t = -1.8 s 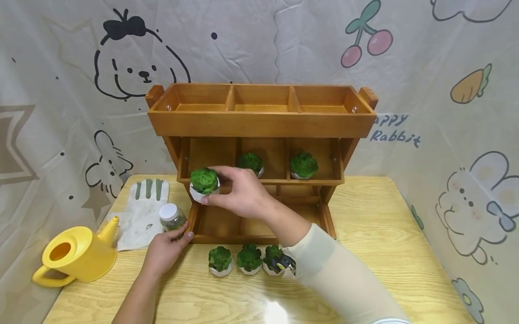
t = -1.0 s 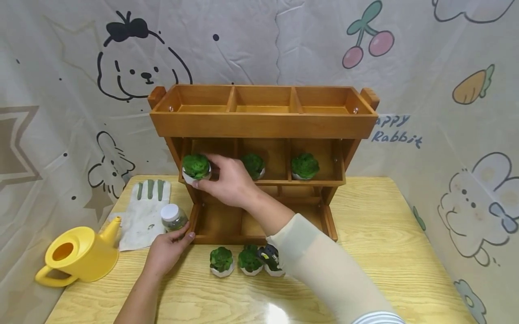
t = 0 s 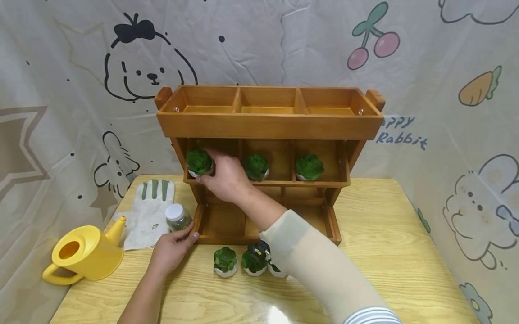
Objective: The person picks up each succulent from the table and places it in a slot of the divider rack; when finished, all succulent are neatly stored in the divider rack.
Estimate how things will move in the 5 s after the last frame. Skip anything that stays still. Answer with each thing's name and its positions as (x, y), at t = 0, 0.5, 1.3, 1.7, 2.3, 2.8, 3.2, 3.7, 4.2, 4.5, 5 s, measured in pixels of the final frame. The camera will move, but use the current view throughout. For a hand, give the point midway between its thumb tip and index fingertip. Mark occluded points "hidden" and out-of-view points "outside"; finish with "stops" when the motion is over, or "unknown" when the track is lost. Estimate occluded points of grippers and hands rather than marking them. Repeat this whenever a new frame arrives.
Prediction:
right hand: (201, 163) (205, 164) (209, 164) (212, 166) (217, 173) (228, 180) (236, 189) (244, 200) (256, 215) (262, 222) (270, 234)

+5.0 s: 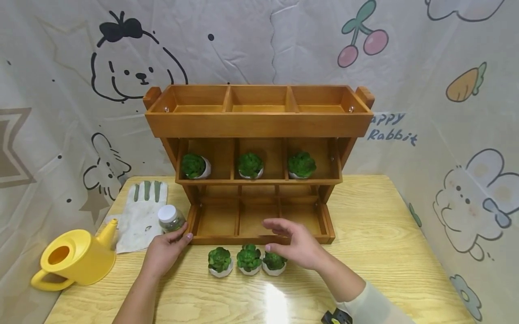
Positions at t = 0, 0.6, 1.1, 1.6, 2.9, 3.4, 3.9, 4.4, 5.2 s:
green succulent in white pot: (274, 261) (274, 261) (275, 259) (275, 260) (284, 245) (290, 234) (294, 225) stops
right hand: (264, 233) (269, 247) (270, 257) (271, 255) (282, 240) (287, 229) (291, 221) stops

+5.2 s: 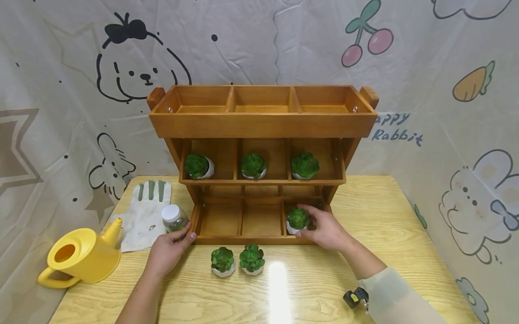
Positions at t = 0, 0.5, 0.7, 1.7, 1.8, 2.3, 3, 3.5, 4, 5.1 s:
right hand: (295, 218) (294, 220) (294, 220) (293, 214) (293, 214) (291, 215) (279, 226) (271, 236) (262, 246) (250, 255)

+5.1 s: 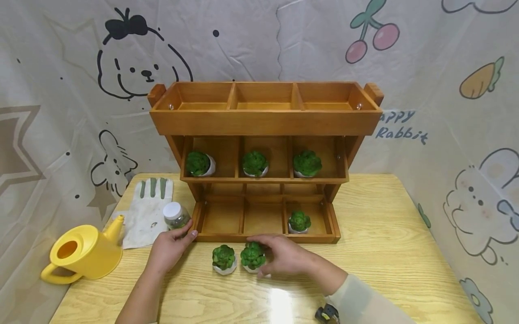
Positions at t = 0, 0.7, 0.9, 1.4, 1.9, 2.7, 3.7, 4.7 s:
green succulent in white pot: (253, 257) (253, 257) (253, 253) (255, 247) (255, 235) (253, 221) stops
right hand: (251, 253) (251, 252) (252, 249) (253, 242) (254, 231) (253, 216) stops

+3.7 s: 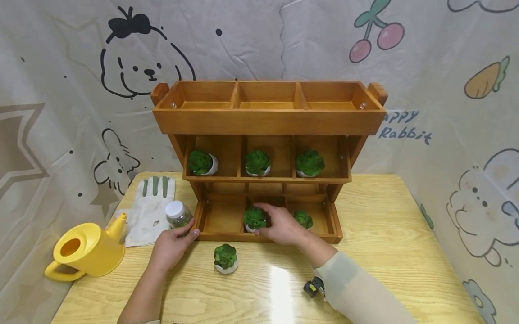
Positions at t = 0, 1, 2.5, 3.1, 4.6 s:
right hand: (254, 216) (256, 214) (248, 225) (238, 239) (225, 253)

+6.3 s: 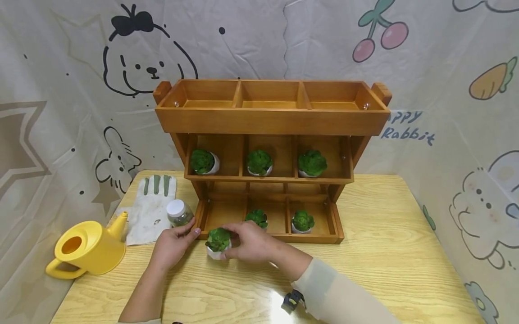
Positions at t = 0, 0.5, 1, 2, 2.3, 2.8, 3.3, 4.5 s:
green succulent in white pot: (218, 243) (213, 229) (211, 220) stops
right hand: (220, 239) (215, 228) (212, 218) (212, 218) (213, 220) (216, 215) (221, 217) (273, 225)

